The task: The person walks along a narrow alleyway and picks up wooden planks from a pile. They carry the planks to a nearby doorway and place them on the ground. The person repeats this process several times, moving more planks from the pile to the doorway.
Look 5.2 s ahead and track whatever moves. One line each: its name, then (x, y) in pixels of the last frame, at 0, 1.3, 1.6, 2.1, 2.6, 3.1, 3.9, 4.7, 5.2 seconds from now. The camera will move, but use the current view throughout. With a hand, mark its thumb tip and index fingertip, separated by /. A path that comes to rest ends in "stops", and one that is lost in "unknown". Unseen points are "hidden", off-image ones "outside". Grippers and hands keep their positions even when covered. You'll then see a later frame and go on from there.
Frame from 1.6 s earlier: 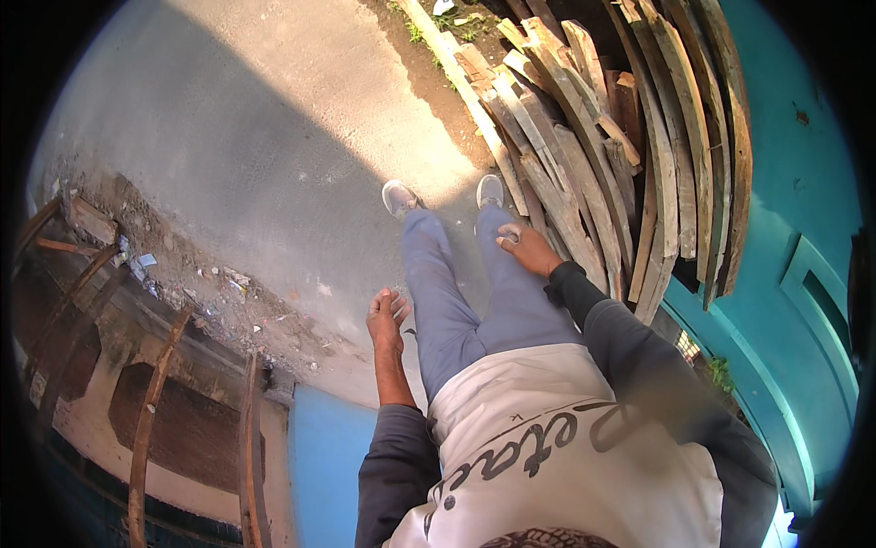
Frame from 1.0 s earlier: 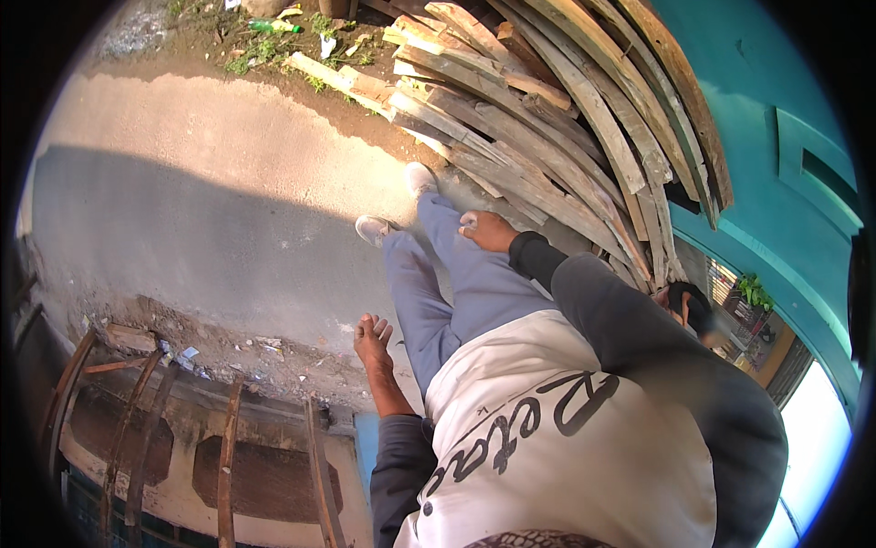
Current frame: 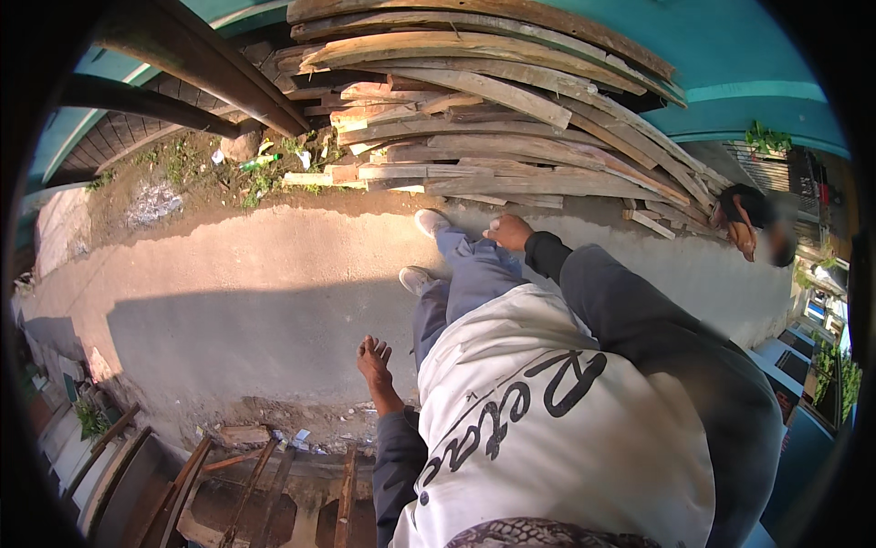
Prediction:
left hand: (368, 336)/(369, 338) (343, 322)/(339, 323) (342, 326)/(338, 327) (345, 328)/(340, 329) (349, 336)/(343, 337) (351, 339)/(345, 340) (419, 311)/(408, 311) (499, 266)/(491, 262) (536, 232)/(531, 226)
right hand: (485, 235)/(497, 238) (496, 254)/(501, 255) (494, 262)/(499, 266) (499, 272)/(502, 271) (509, 285)/(510, 284) (501, 289)/(500, 288) (561, 305)/(559, 304) (591, 324)/(589, 321) (585, 343)/(581, 342)

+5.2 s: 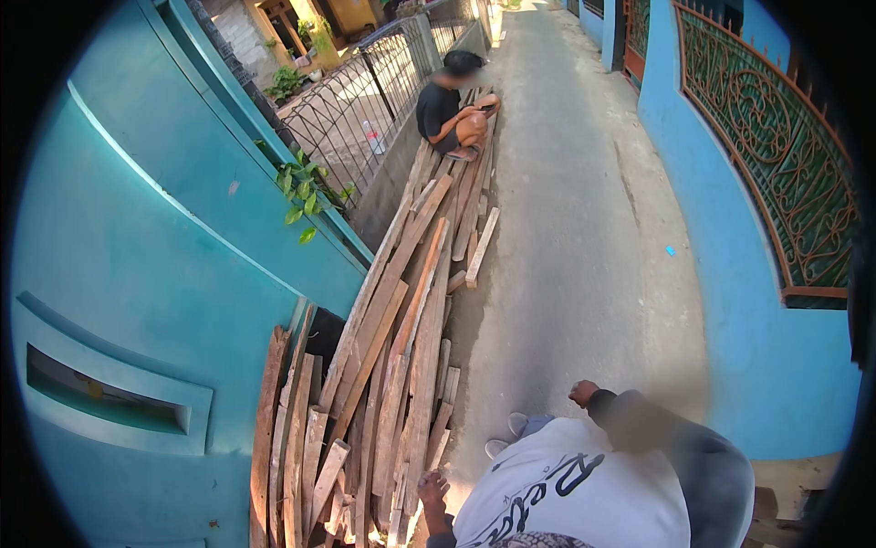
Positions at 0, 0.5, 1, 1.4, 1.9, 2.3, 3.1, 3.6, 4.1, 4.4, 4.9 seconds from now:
left hand: (437, 474)/(435, 472) (462, 504)/(459, 505) (451, 495)/(446, 493) (459, 452)/(457, 456) (473, 407)/(470, 414) (499, 456)/(499, 464) outside outside/(608, 543) outside outside outside
right hand: (576, 399)/(576, 400) (548, 408)/(548, 409) (549, 389)/(551, 388) (574, 356)/(576, 358) (592, 325)/(584, 320) (570, 327)/(573, 327) (552, 432)/(561, 427) outside/(507, 542) outside outside outside

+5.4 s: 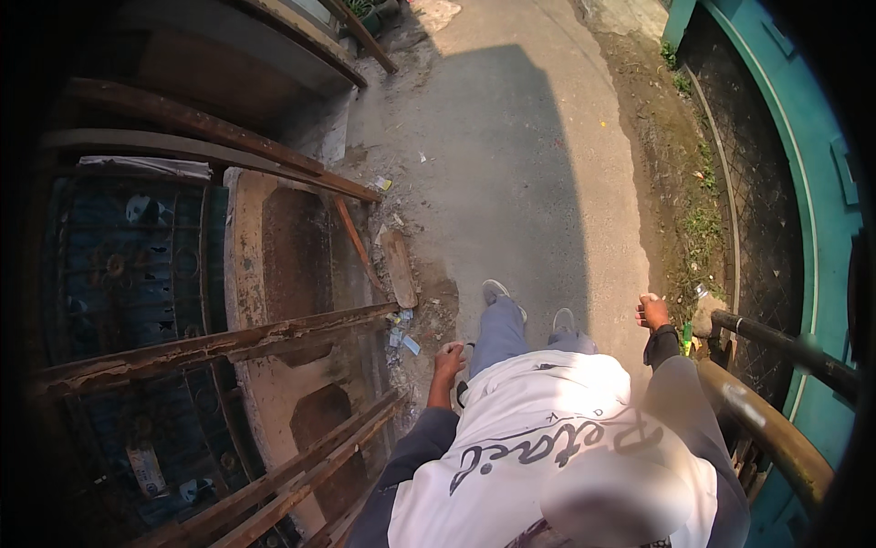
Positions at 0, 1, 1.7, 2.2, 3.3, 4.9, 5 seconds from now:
left hand: (461, 344)/(460, 345) (280, 14)/(287, 8) (237, 29)/(230, 32) (273, 87)/(274, 94) (233, 141)/(235, 152) (230, 287)/(234, 288) (229, 290)/(233, 290)
right hand: (641, 295)/(638, 297) outside (272, 5)/(270, 8) (402, 57)/(403, 59) (288, 106)/(290, 106) (209, 229)/(212, 228) (209, 230)/(211, 228)

